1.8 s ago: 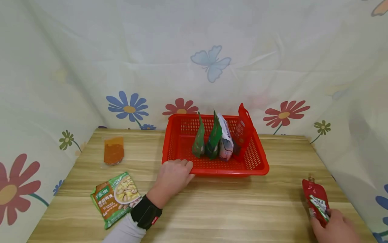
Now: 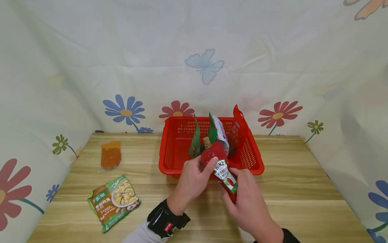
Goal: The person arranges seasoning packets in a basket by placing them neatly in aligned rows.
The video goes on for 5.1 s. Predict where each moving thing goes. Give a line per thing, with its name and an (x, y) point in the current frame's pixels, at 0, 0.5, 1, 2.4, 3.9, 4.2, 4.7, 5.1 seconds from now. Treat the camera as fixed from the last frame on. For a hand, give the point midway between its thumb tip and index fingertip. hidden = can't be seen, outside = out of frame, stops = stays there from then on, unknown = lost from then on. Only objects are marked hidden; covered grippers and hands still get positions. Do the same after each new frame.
red Heinz ketchup pouch: (221, 169) (214, 170) (213, 173) (204, 178) (200, 157) (194, 150) (191, 140) (192, 155)
left hand: (219, 157) (215, 156) (215, 156) (210, 156) (215, 151) (205, 150) (200, 147) (194, 139)
right hand: (227, 178) (220, 179) (218, 180) (201, 180) unknown

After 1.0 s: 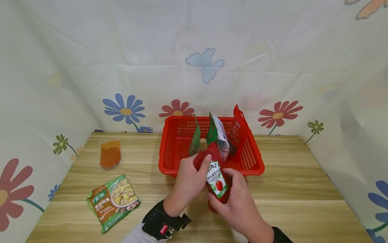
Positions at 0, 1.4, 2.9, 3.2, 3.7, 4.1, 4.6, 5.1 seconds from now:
red Heinz ketchup pouch: (213, 173) (204, 178) (201, 157) (194, 149) (191, 140) (192, 155) (180, 141) (182, 135)
left hand: (216, 156) (210, 156) (216, 151) (206, 150) (201, 147) (194, 139) (184, 125) (187, 121)
right hand: (218, 180) (202, 180) unknown

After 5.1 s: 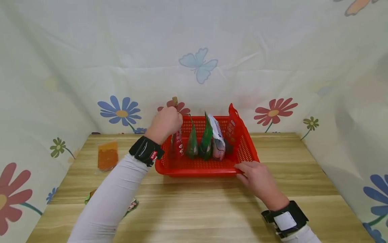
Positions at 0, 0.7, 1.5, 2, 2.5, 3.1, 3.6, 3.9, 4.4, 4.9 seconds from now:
red Heinz ketchup pouch: (178, 135) (181, 139) (178, 142) (178, 142) (176, 143) (178, 140) stops
left hand: (182, 121) (187, 126) (187, 130) (185, 133) (185, 139) (143, 134) (113, 150) (109, 149) (111, 152) (118, 147)

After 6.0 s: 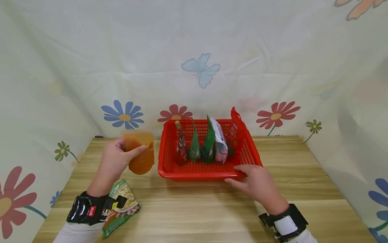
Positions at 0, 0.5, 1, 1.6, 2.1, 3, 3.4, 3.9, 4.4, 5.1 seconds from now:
clear packet of orange seasoning: (139, 153) (171, 164) (193, 170) (209, 160) (209, 150) (196, 148) (190, 157) (168, 149) (167, 141) (170, 143)
left hand: (147, 142) (177, 154) (200, 160) (200, 149) (213, 152) (205, 151) (196, 152) (170, 142) (171, 130) (175, 131)
right hand: (232, 174) (217, 172) (200, 178) (206, 169) (208, 167) (196, 173) (203, 177) (230, 176) (237, 174) (238, 174)

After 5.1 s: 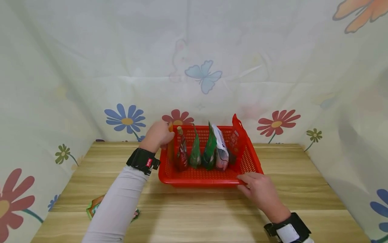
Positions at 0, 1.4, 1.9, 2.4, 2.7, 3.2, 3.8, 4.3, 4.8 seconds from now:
green and brown soup mix packet: (96, 207) (96, 207) (96, 207) (96, 207) (96, 207) (115, 213) (116, 212) (125, 211) (155, 205)
left hand: (176, 136) (178, 150) (180, 152) (152, 162) (130, 176) (116, 195) (114, 201) (126, 200) (154, 198)
right hand: (238, 180) (238, 180) (238, 180) (238, 180) (238, 180) (238, 180) (237, 180) (233, 181) (215, 184)

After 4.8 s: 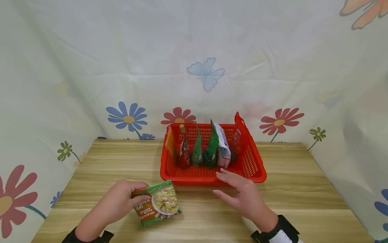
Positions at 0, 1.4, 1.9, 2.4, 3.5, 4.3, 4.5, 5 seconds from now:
green and brown soup mix packet: (156, 203) (198, 181) (200, 172) (192, 175) (193, 152) (184, 132) (183, 134) (184, 140)
left hand: (156, 196) (179, 172) (205, 171) (206, 175) (155, 144) (169, 129) (173, 130) (176, 134)
right hand: (217, 183) (203, 182) (201, 182) (191, 188) (239, 180) stops

